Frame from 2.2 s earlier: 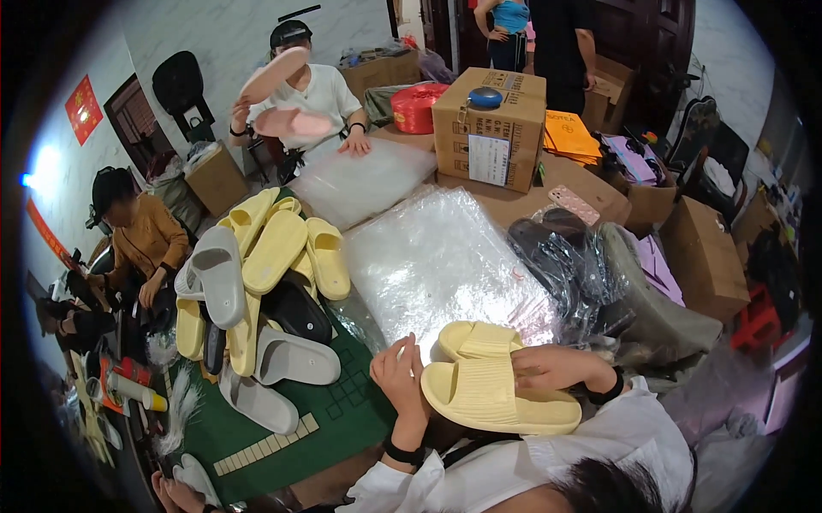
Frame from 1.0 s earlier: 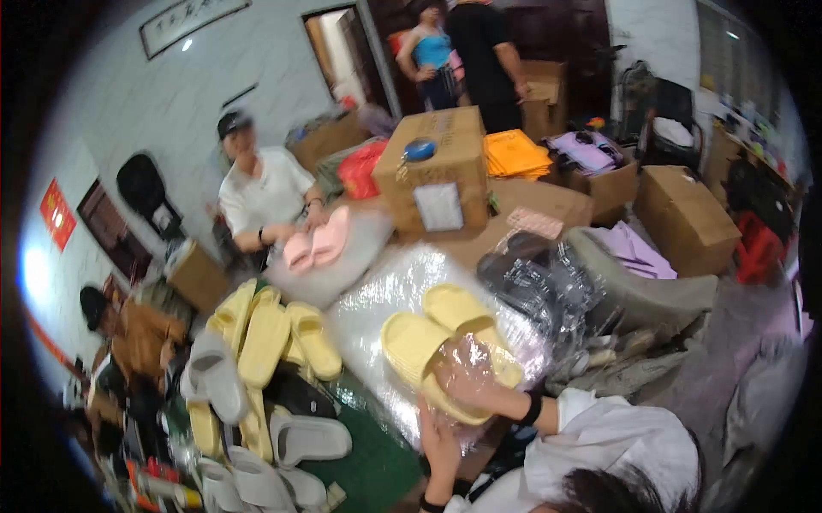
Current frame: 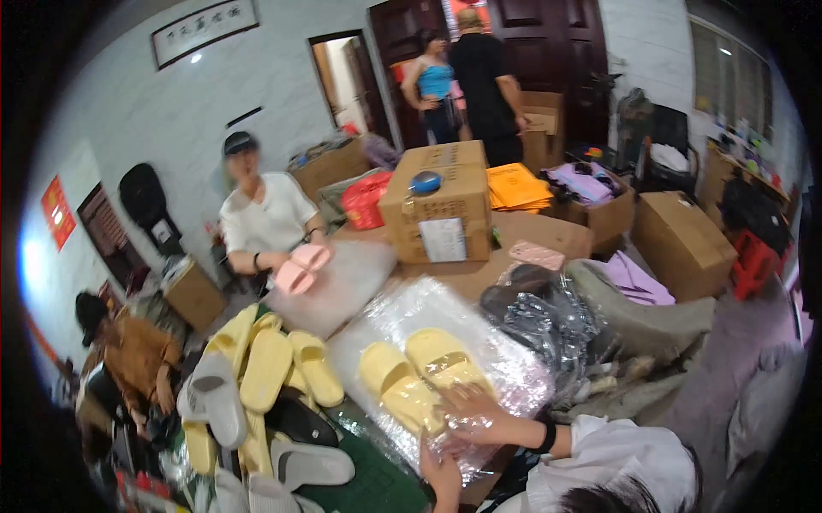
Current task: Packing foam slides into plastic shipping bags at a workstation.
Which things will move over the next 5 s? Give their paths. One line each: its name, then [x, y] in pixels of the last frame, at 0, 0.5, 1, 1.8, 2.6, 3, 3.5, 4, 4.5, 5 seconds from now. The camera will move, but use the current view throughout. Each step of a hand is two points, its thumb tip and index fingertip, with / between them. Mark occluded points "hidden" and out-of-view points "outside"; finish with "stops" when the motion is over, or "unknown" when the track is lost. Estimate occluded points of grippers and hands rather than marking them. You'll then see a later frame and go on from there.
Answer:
pair of yellow foam slides: [426, 378] [420, 381] [417, 375] [417, 375] [439, 368] [503, 297] [490, 300] stops
pair of grey foam slides: [250, 495] [250, 495] [250, 495] [250, 495] [250, 495] [250, 495] outside outside outside outside
clear plastic bag: [424, 374] [419, 384] [420, 384] [423, 387] [440, 388] [511, 309] [496, 311] stops
left hand: [451, 452]/[426, 428] [453, 445]/[427, 432] [453, 446]/[427, 431] [441, 441]/[416, 422] [491, 442]/[484, 420] [370, 475]/[364, 460] outside [268, 507]/outside [279, 511]/[262, 512] [305, 511]/[290, 509]
right hand: [450, 432]/[437, 409] [475, 416]/[464, 387] [469, 417]/[474, 407] [471, 455]/[480, 459] [484, 389]/[469, 393] [524, 313]/[513, 310] [510, 321]/[490, 332] [465, 425]/[452, 413] [465, 440]/[452, 423] [467, 435]/[449, 422]

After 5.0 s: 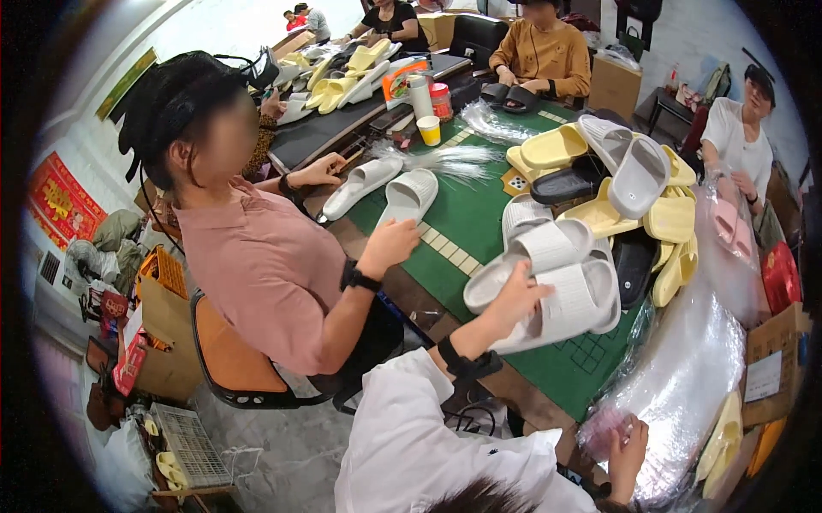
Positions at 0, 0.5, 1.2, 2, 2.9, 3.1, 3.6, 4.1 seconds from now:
pair of grey foam slides: [542, 285] [580, 328] [665, 404] [667, 394] [671, 392] [676, 419] [621, 493] [608, 489]
clear plastic bag: [668, 391] [668, 391] [668, 391] [668, 391] [668, 391] [668, 391] [679, 389] [688, 393]
left hand: [553, 289]/[539, 265] [595, 355]/[585, 311] [664, 434]/[678, 401] [590, 447]/[607, 437] [600, 445]/[614, 437] [595, 449]/[609, 442] [615, 429]/[637, 421] [617, 418]/[628, 406]
right hand: [617, 436]/[633, 418] [615, 440]/[633, 424] [584, 450]/[608, 432] [626, 449]/[629, 441] [672, 400]/[687, 390] [669, 443]/[685, 425] outside/[621, 500] outside/[602, 489]

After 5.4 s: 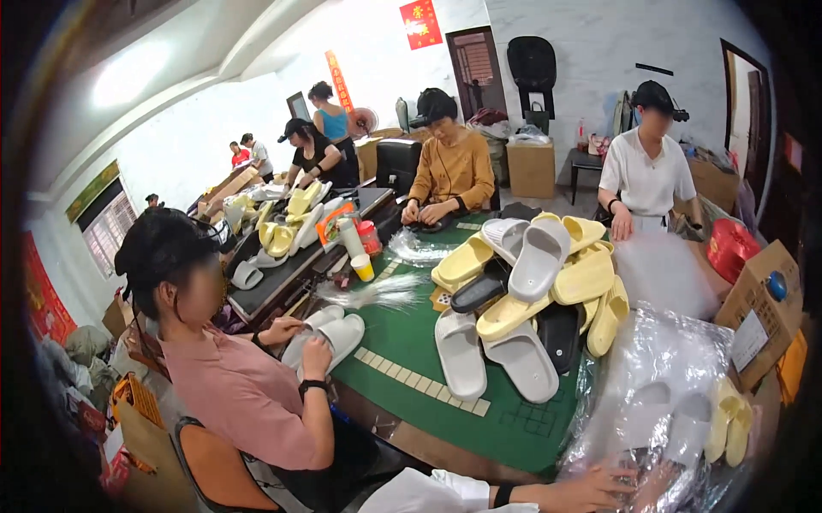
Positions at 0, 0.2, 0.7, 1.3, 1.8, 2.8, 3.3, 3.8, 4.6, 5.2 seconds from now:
pair of grey foam slides: [664, 433] [665, 413] [618, 445] [627, 429] [645, 427] [635, 431] [641, 426] [644, 415] [653, 408] [653, 408]
clear plastic bag: [655, 404] [665, 396] [648, 412] [643, 408] [651, 405] [646, 421] [644, 418] [649, 411] [649, 416] [645, 406]
left hand: [605, 511]/[621, 506] [601, 498]/[626, 487] [579, 479]/[601, 459] [573, 459]/[586, 437] [583, 456]/[587, 432] [571, 428]/[569, 390] [577, 467]/[586, 445] [583, 456]/[589, 454] [601, 482]/[605, 458] [581, 456]/[585, 461]
right hand: [631, 457]/[654, 440] [634, 461]/[660, 439] [587, 488]/[611, 475] [597, 457]/[616, 443] [619, 458]/[630, 453] [603, 454]/[625, 438] [606, 444]/[629, 427] [607, 451]/[630, 419] [607, 490]/[639, 455] [605, 466]/[601, 464]

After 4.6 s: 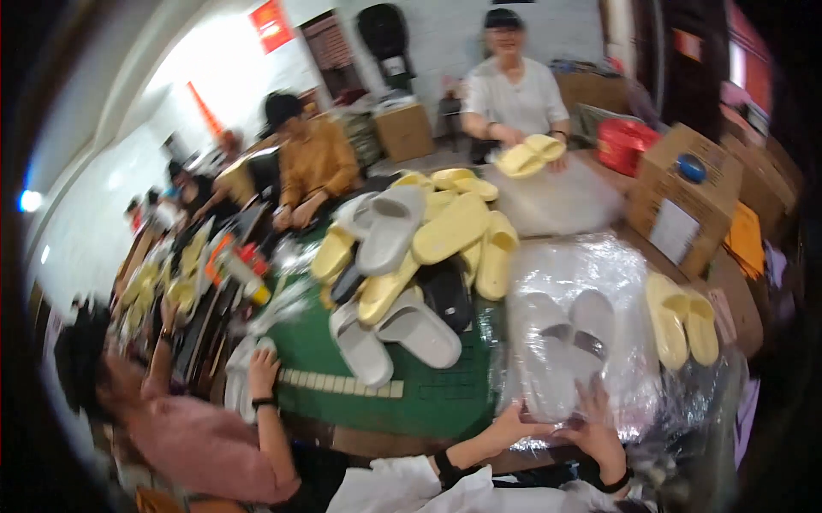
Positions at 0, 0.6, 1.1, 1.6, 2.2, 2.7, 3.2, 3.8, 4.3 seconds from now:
pair of grey foam slides: [566, 349] [566, 349] [566, 349] [588, 356] [698, 348] [684, 339] stops
pair of grey foam slides: [248, 374] [248, 374] [248, 374] [248, 374] [248, 374] [248, 374] [345, 349] [463, 429] [589, 367]
clear plastic bag: [572, 346] [561, 337] [566, 344] [584, 355] [692, 356] [682, 346] stops
left hand: [551, 426]/[548, 398] [519, 405]/[528, 408] [532, 416]/[541, 415] [539, 443]/[552, 427] [517, 384]/[522, 362] [358, 346]/[332, 343] [374, 340]/[359, 322] [500, 406]/[501, 361] [553, 346]/[550, 346]
right hand: [568, 427]/[585, 383] [546, 411]/[544, 407] [558, 409]/[529, 408] [581, 399]/[595, 367] [692, 379]/[689, 368] [678, 419]/[653, 394] [623, 402]/[627, 382] [586, 397]/[569, 385] [630, 391]/[614, 369]

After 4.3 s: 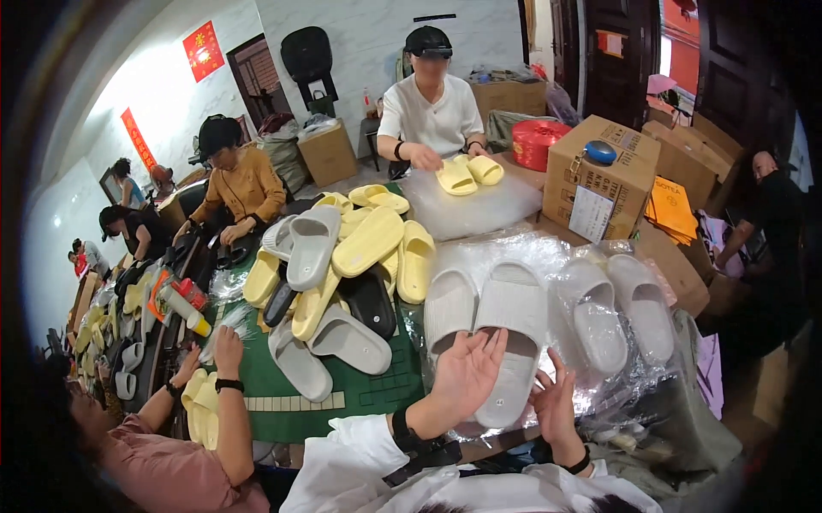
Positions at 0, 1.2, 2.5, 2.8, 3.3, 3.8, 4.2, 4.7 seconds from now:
pair of grey foam slides: [488, 336] [469, 344] [469, 341] [499, 322] [507, 391] [509, 429] [484, 436] [495, 413]
clear plastic bag: [514, 308] [514, 308] [514, 308] [514, 308] [501, 314] [492, 327] [494, 316] [507, 313]
left hand: [478, 336]/[475, 336] [491, 442]/[497, 422] [476, 452]/[487, 428] [475, 437]/[484, 417] [472, 400]/[475, 380] [454, 383]/[458, 361] [446, 343]/[441, 341] [443, 349]/[444, 342]
right hand: [568, 369]/[549, 351] [480, 358]/[486, 331] [459, 338]/[478, 327] [510, 375]/[516, 344] [537, 419]/[526, 389] [553, 446]/[528, 430] [530, 453]/[509, 432] [517, 438]/[510, 416]

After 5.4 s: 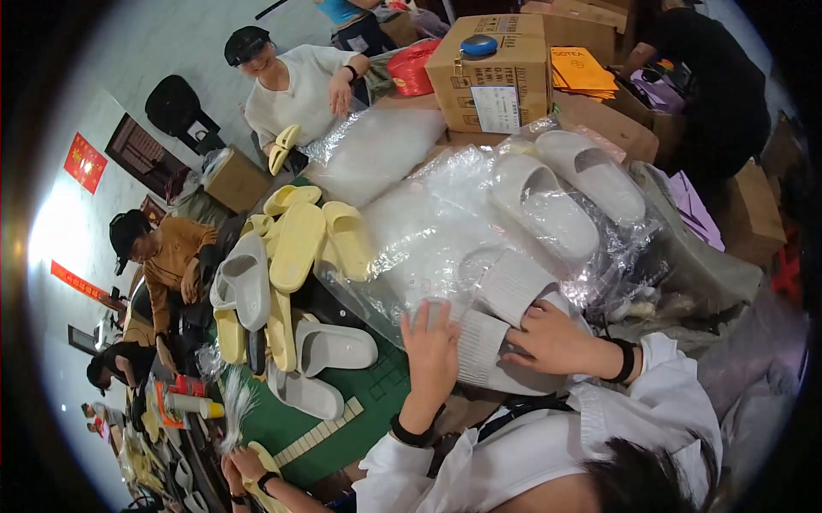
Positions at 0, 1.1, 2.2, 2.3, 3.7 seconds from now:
pair of grey foam slides: [501, 323] [478, 307] [460, 272] [458, 265] [471, 261]
clear plastic bag: [430, 250] [432, 251] [447, 269] [442, 266] [481, 258]
left hand: [453, 332]/[452, 328] [459, 337]/[461, 314] [504, 370]/[521, 350] [510, 373]/[527, 354] [401, 315]/[374, 280]
right hand: [516, 359]/[517, 338] [489, 351]/[493, 331] [484, 327]/[469, 302] [483, 322]/[466, 298] [517, 353]/[524, 343]

